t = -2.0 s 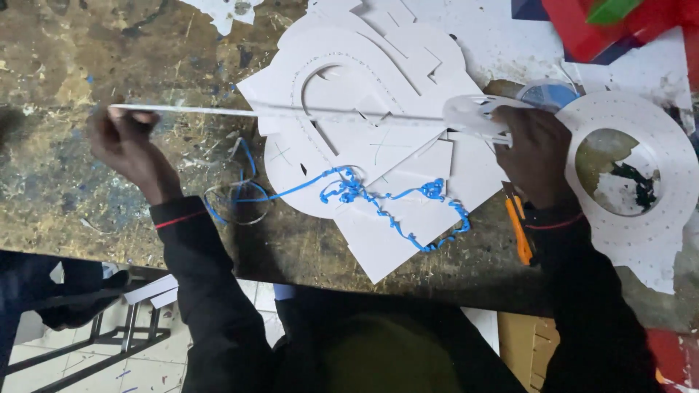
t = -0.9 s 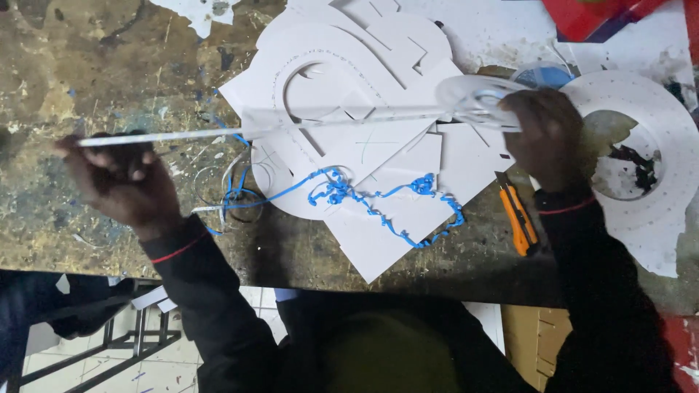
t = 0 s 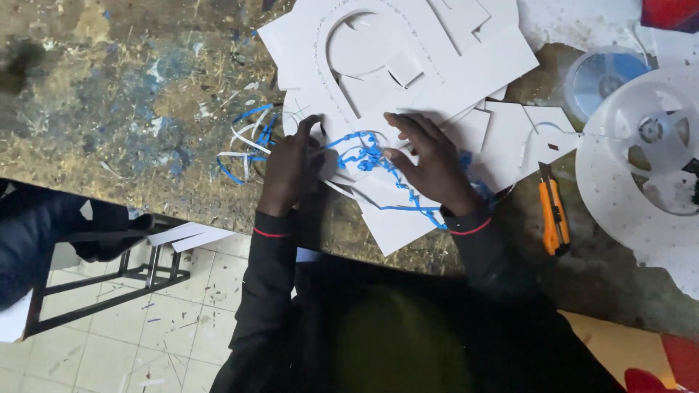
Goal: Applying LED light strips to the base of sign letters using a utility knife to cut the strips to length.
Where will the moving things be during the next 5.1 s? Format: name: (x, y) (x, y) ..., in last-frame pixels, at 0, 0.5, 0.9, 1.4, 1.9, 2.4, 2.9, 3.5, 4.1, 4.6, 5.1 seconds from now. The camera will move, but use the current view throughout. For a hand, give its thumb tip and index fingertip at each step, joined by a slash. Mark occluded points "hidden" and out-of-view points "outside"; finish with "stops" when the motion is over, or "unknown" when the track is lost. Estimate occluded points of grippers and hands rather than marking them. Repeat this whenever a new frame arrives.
white LED light strip: (344, 191) (333, 211) (305, 184) (504, 141) (471, 124) (474, 117) (434, 159) (464, 134) (376, 127) (369, 124) (370, 128)
tangled blue backing tape: (388, 175) (411, 167) (430, 167) (436, 177) (431, 170) (416, 155) (492, 165) (539, 120) stops
left hand: (323, 158)/(321, 119) (344, 164)/(347, 143) (278, 177)/(275, 171) (263, 183)/(265, 171) (370, 153)/(372, 144) (367, 148)/(372, 135) (370, 144)/(372, 132) (352, 147)/(325, 120) (362, 136)/(357, 137) (358, 127)/(347, 121) (365, 136)/(357, 133)
right hand: (388, 151)/(389, 118) (454, 134)/(451, 127) (347, 177)/(351, 142) (590, 131)/(612, 97) (478, 168)/(475, 151) (411, 153)/(412, 144) (640, 123)/(673, 92) (375, 144)/(372, 147) (381, 124)/(370, 111) (385, 124)/(378, 113) (385, 126)/(380, 119)

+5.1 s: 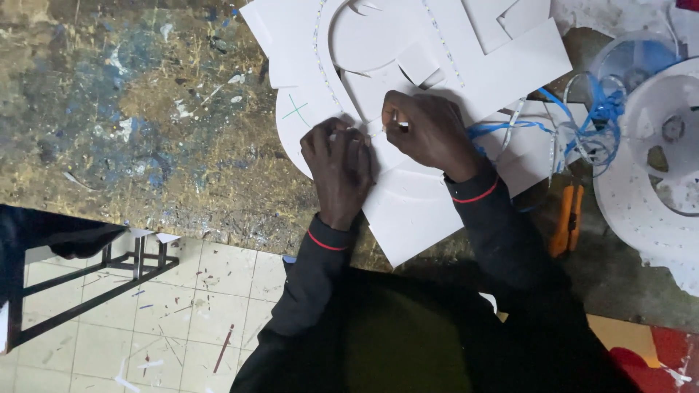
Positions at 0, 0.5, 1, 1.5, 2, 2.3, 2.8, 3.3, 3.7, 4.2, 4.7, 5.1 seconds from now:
white letter P base: (404, 68) (381, 89) (345, 106) (344, 110) (346, 115) (346, 115) (346, 115) (346, 115) (346, 115) (346, 109) (349, 101) (348, 101)
white LED light strip: (377, 132) (383, 126) (369, 135) (368, 137) (370, 138) (395, 140) (407, 142) (472, 147) (480, 153) (477, 147) (488, 152) (480, 155)
tangled blue backing tape: (573, 120) (573, 120) (573, 120) (573, 120) (573, 120) (573, 120) (573, 120) (579, 174) (615, 161) stops
left hand: (371, 143)/(363, 139) (374, 174)/(361, 135) (304, 173)/(304, 131) (310, 172)/(307, 127) (311, 169)/(310, 128) (369, 182)/(375, 136) (382, 187)/(402, 142) (378, 189)/(401, 142) (420, 193)/(433, 152) (461, 189)/(460, 144) (481, 187)/(480, 145) (469, 167)/(477, 147)
right hand: (393, 129)/(388, 121) (412, 118)/(403, 117) (434, 140)/(421, 132) (433, 145)/(414, 142) (433, 142)/(414, 143) (433, 143)/(414, 145) (430, 147)/(415, 146) (580, 150)/(576, 141) (549, 149)/(546, 146) (491, 155)/(486, 144) (491, 156)/(492, 153) (485, 168)/(481, 155)

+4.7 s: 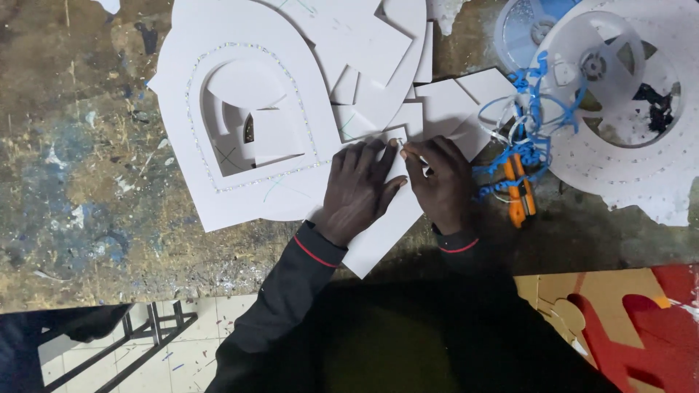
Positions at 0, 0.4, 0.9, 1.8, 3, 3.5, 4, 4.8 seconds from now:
white letter P base: (262, 136) (262, 136) (260, 138) (284, 199) (307, 205) (319, 205) (330, 188) (325, 209)
white LED light strip: (402, 147) (397, 151) (401, 136) (400, 138) (226, 94) (305, 42) (241, 56) (257, 99)
tangled blue backing tape: (530, 122) (530, 122) (530, 122) (530, 122) (530, 122) (491, 102) stops
left hand: (408, 182)/(396, 142) (393, 166)/(396, 144) (396, 137)/(397, 122) (387, 143)/(390, 122) (220, 106)/(214, 96) (227, 90)/(221, 89) (218, 71)/(211, 75) (263, 115)/(252, 99)
right hand: (405, 151)/(404, 148) (401, 164)/(395, 153) (398, 172)/(396, 149) (412, 190)/(400, 157) (228, 92)/(210, 94) outside (252, 71)/(224, 12) (255, 90)/(249, 91)

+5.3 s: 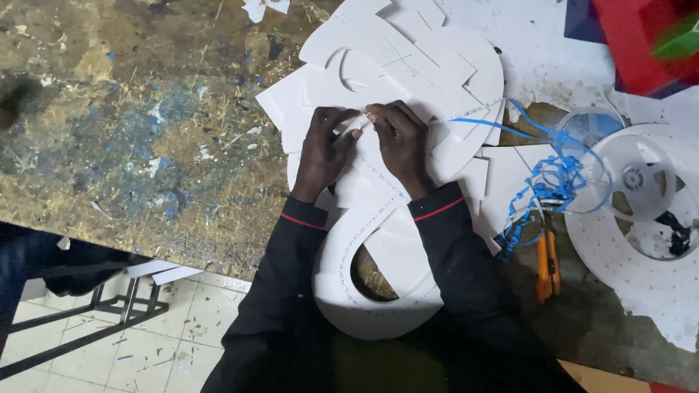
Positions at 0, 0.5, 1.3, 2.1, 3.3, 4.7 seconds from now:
white LED light strip: (365, 120) (368, 119) (364, 127) (359, 126) (364, 128) (369, 136)
left hand: (358, 125)/(357, 111) (365, 126)/(357, 123) (359, 117)/(358, 117) (357, 123)/(355, 117) (364, 122)/(356, 121) (361, 117)/(350, 128)
right hand: (375, 112)/(367, 108) (379, 115)/(372, 117) (372, 135)/(364, 133) (374, 138)/(362, 133) (375, 148)/(362, 140) (391, 149)/(375, 142)

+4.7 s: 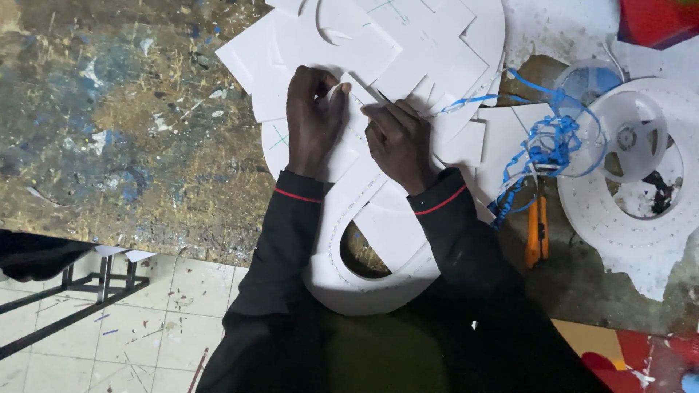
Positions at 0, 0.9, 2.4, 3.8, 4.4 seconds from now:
white letter P base: (366, 202) (364, 205) (387, 191) (361, 171) (349, 165)
white LED light strip: (356, 103) (365, 112) (396, 134) (390, 129) (424, 142)
left hand: (346, 80)/(333, 94) (343, 86)/(334, 92) (358, 95)/(350, 87) (346, 141)/(323, 100) (421, 174)/(413, 135)
right hand: (382, 118)/(363, 110) (389, 131)/(374, 118) (430, 165)/(416, 152) (449, 155)/(453, 133) (443, 149)/(446, 133)

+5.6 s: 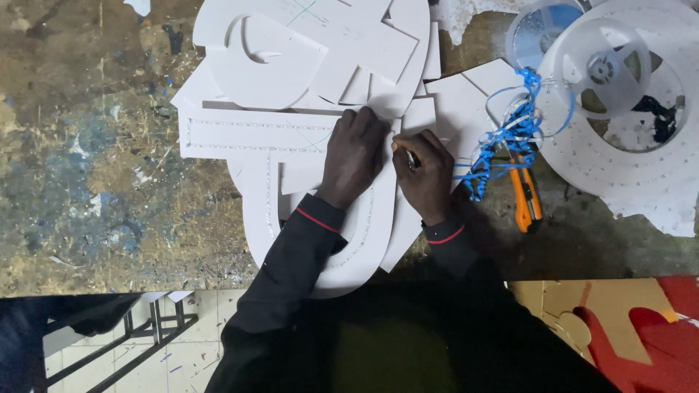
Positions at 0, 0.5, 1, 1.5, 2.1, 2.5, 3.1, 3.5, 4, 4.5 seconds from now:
white letter P base: (306, 169) (305, 168) (304, 172) (310, 190) (263, 196) (274, 186) (311, 201) (314, 207) (342, 202) (350, 207)
white LED light strip: (392, 140) (389, 136) (391, 156) (384, 162) (343, 119) (330, 136) (290, 135) (289, 139) (331, 139) (353, 130)
tangled blue backing tape: (511, 133) (511, 133) (511, 133) (511, 133) (481, 153) (490, 139) stops
left hand: (388, 141)/(388, 131) (386, 130)/(389, 127) (388, 128)/(386, 119) (380, 142)/(370, 120) (219, 107)/(207, 115) (209, 94)/(187, 122) (262, 128)/(264, 129) (268, 131)/(261, 127) (296, 130)/(280, 122) (306, 129)/(289, 117)
right hand: (396, 145)/(390, 142) (391, 147)/(387, 138) (383, 171)/(384, 150) (375, 184)/(380, 159) (465, 134)/(466, 133) (567, 112)/(571, 101) (304, 138)/(291, 124) (297, 149)/(302, 139) (354, 144)/(355, 140) (393, 132)/(387, 122)

